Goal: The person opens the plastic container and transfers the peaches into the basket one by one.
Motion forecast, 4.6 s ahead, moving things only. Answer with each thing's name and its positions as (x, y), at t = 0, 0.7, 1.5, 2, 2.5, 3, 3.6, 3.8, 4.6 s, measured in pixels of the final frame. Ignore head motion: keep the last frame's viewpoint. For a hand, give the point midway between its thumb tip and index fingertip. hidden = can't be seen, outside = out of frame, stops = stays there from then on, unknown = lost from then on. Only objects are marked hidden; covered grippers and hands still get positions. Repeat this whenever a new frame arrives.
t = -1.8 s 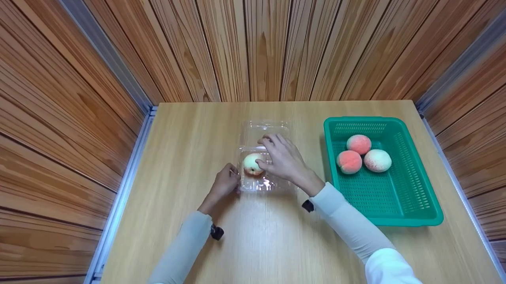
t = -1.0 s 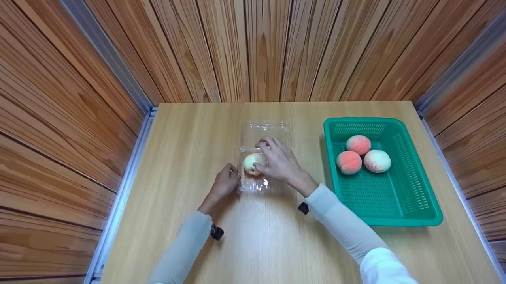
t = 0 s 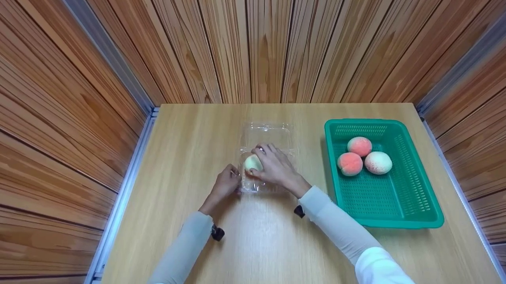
right hand: (254, 162) (254, 163) (253, 164) (252, 166) (252, 171) (250, 174) stops

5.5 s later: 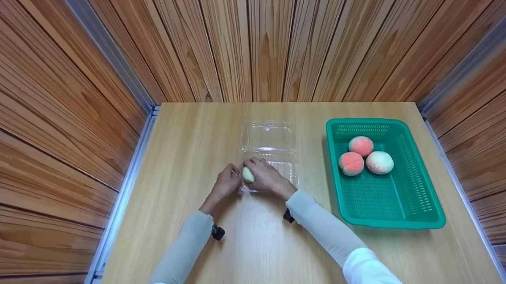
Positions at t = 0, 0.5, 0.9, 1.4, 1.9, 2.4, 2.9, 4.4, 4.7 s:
pale yellow peach: (252, 173) (252, 172) (252, 172) (252, 172) (252, 170) (252, 168) (252, 167) (256, 164) (257, 164)
right hand: (249, 176) (249, 177) (249, 177) (249, 177) (250, 175) (250, 174) (249, 173) (252, 168) (254, 166)

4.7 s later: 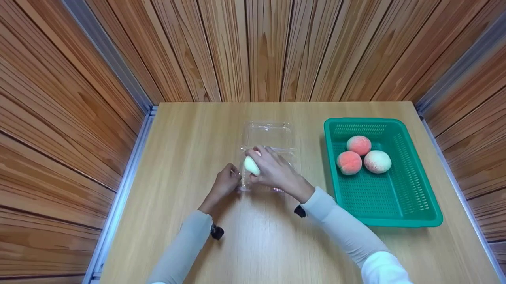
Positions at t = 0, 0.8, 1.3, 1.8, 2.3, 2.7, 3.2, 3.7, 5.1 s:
pale yellow peach: (255, 163) (262, 160) (268, 157) (272, 154) (278, 151) (282, 150) (290, 148) (297, 146) (318, 138)
right hand: (252, 166) (259, 163) (264, 160) (269, 158) (274, 154) (278, 153) (286, 151) (293, 148) (315, 140)

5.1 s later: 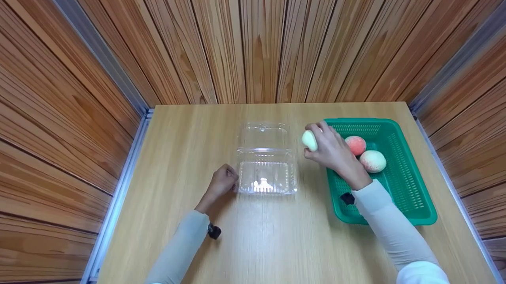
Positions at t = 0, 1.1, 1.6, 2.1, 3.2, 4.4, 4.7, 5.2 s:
pale yellow peach: (313, 139) (320, 135) (325, 133) (330, 130) (336, 130) (337, 135) stops
right hand: (310, 140) (318, 136) (322, 134) (327, 131) (335, 130) (335, 136) stops

